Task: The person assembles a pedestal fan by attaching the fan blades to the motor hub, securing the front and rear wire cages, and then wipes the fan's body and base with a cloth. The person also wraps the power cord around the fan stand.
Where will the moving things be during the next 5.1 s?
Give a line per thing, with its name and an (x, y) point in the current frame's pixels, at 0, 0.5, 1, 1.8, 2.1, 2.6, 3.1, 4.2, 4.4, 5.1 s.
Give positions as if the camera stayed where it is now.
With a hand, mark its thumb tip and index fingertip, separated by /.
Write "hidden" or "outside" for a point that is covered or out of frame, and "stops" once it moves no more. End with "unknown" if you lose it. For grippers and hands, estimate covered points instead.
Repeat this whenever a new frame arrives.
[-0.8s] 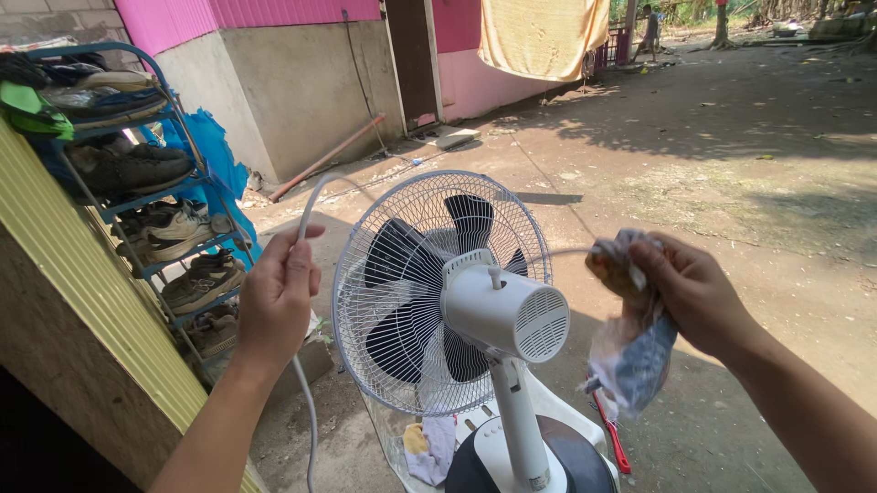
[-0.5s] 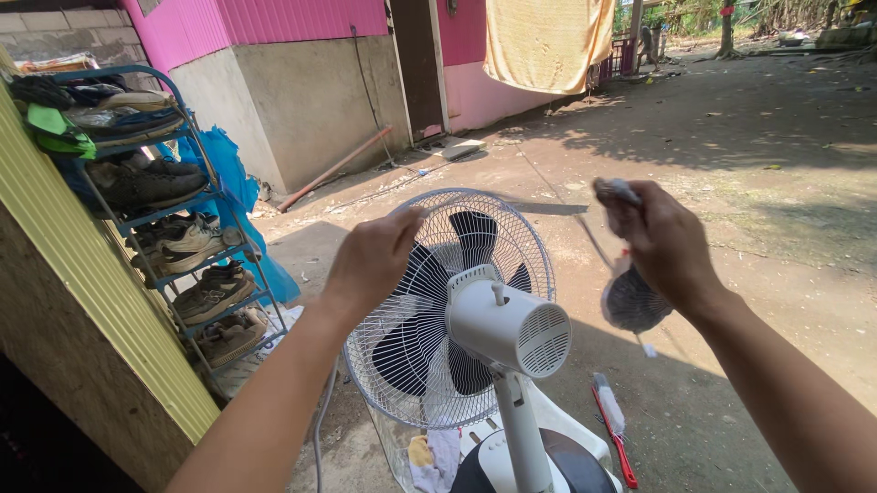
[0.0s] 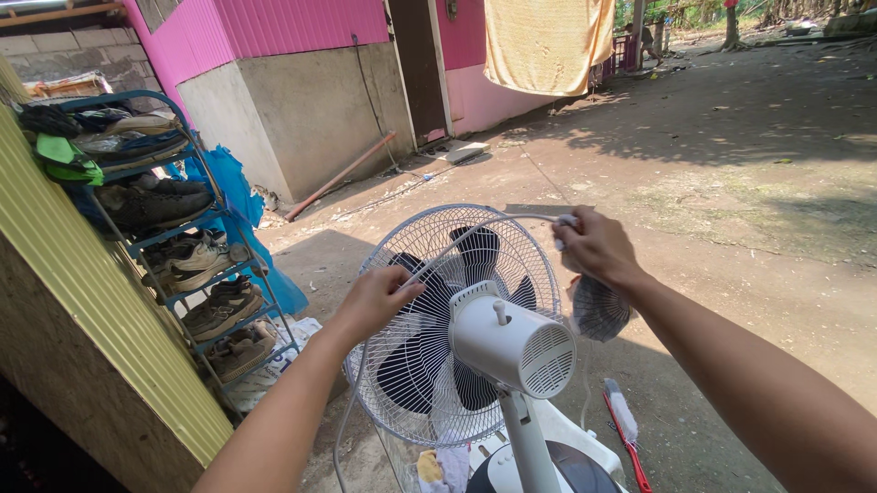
patterned cleaning cloth: (596, 294) (652, 361) (706, 446) (582, 460) (594, 475) (576, 326) (579, 327) (591, 452) (582, 465) outside
white power cord: (459, 240) (494, 241) (587, 397) (482, 477) (404, 449) (433, 304) (449, 284) (410, 389) stops
left hand: (424, 287)/(408, 293) (425, 313)/(433, 302) (451, 339)/(448, 317) outside (308, 453)/(306, 455) (433, 289)/(452, 278) (433, 296)/(437, 285) (500, 410)/(495, 392) (552, 458)/(499, 422) (545, 451)/(509, 428)
right hand: (558, 228)/(564, 236) (604, 301)/(609, 306) (616, 418)/(622, 423) (586, 402)/(580, 406) (586, 413)/(578, 422) (503, 268)/(502, 226) (503, 268)/(518, 266) (580, 380)/(592, 394) outside/(576, 472) (610, 492)/(615, 464)

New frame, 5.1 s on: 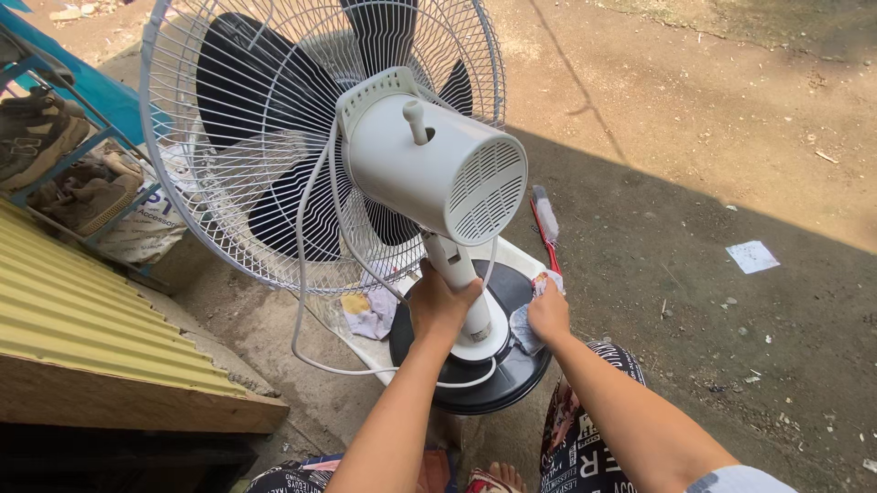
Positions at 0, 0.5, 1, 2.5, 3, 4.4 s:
patterned cleaning cloth: (529, 320) (572, 371) (552, 372) (550, 378) (502, 420) (499, 313)
white pedestal fan with black blades: (408, 167) (406, 165) (404, 164) (409, 175) (411, 170) (390, 174)
left hand: (481, 284)/(441, 264) (481, 282)/(436, 264) (482, 284)/(439, 267) (482, 287)/(436, 270) (478, 282)/(436, 265) (403, 378)/(393, 350)
right hand: (541, 302)/(547, 277) (583, 367)/(583, 359) (556, 340)/(559, 339) (551, 351)/(548, 343) (512, 399)/(514, 388) (494, 324)/(501, 305)

